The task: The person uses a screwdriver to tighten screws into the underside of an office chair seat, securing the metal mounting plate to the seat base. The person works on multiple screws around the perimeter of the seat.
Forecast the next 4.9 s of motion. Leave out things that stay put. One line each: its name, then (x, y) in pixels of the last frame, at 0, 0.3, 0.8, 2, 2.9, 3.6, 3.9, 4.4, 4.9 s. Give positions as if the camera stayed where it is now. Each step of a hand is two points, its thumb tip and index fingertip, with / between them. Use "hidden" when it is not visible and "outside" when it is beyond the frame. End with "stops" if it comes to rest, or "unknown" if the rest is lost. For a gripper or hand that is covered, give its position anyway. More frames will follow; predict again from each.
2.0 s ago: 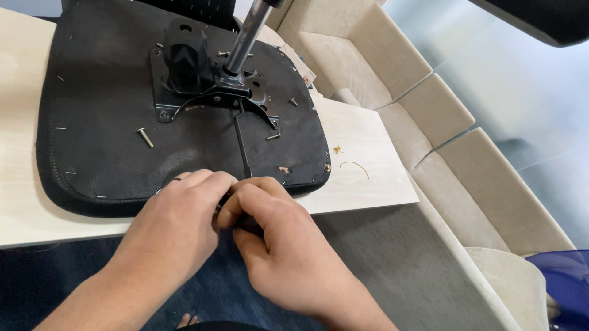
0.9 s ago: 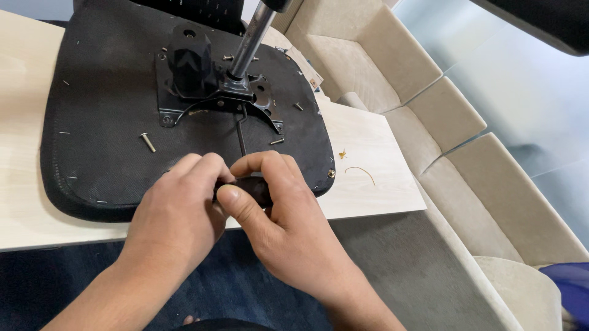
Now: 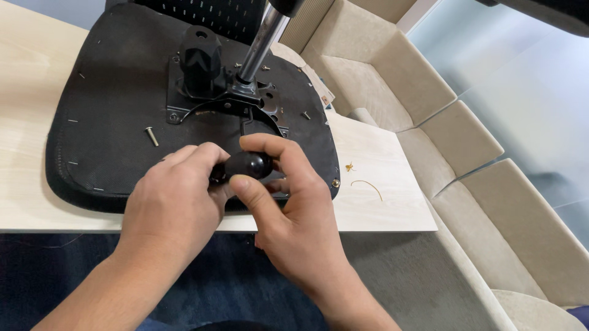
black-handled screwdriver: (236, 167) (235, 163) (218, 150) (219, 158) (214, 156) (211, 173) (211, 178) (220, 185) (222, 179)
left hand: (232, 189)/(217, 175) (240, 181)/(231, 157) (227, 172)/(223, 148) (221, 181)/(210, 157) (218, 183)/(205, 164) (223, 194)/(213, 169) (212, 199)/(203, 178) (217, 196)/(216, 186) (223, 198)/(207, 181)
right hand: (236, 183)/(245, 149) (234, 174)/(242, 138) (224, 157)/(224, 118) (230, 167)/(234, 131) (214, 162)/(216, 128) (221, 181)/(217, 149) (211, 193)/(217, 170) (225, 205)/(244, 203) (217, 192)/(241, 196)

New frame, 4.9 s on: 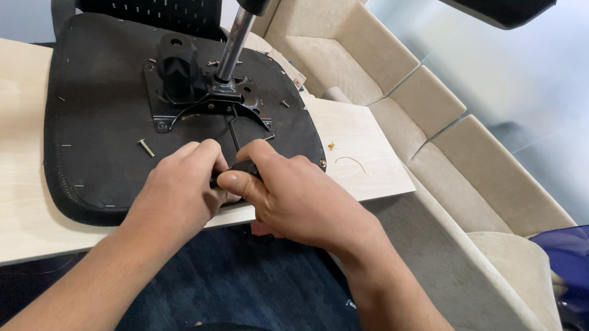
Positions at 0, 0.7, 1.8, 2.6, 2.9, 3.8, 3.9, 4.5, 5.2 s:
black-handled screwdriver: (231, 171) (227, 180) (237, 166) (231, 173) (238, 169) (255, 208) (252, 214) (243, 216) (226, 237)
left hand: (233, 188)/(216, 175) (231, 188)/(233, 174) (230, 185)/(227, 174) (223, 187)/(225, 166) (117, 177)/(89, 141) (161, 206)/(148, 186) (171, 213)/(168, 195) (168, 204)/(166, 206) (185, 217)/(191, 204)
right hand: (233, 182)/(252, 183) (224, 189)/(220, 162) (240, 173)/(247, 164) (223, 184)/(224, 153) (251, 178)/(247, 164) (282, 222)/(286, 214) (279, 226)/(280, 218) (268, 228)/(272, 222) (245, 283)/(244, 271)

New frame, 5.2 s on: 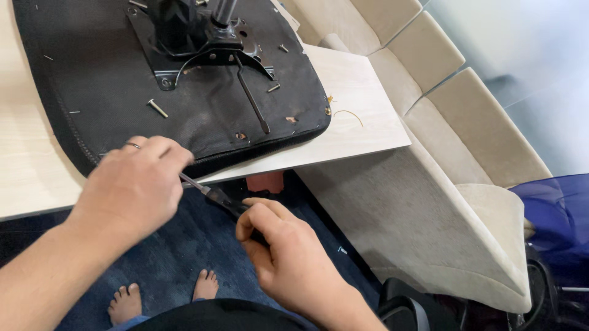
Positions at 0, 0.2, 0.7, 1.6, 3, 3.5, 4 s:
black-handled screwdriver: (224, 200) (218, 201) (217, 199) (220, 165) (200, 142) (187, 137) (190, 138)
left hand: (176, 180)/(181, 165) (190, 197)/(206, 180) (204, 195)/(217, 177) (211, 171)/(219, 158) (219, 159)/(217, 138) (204, 155)/(199, 140) (199, 152)/(199, 130)
right hand: (248, 247)/(247, 236) (226, 237)/(234, 219) (213, 218)/(215, 184) (202, 176)/(217, 138) (218, 145)/(215, 127) (183, 131)/(177, 106) (196, 136)/(186, 116)

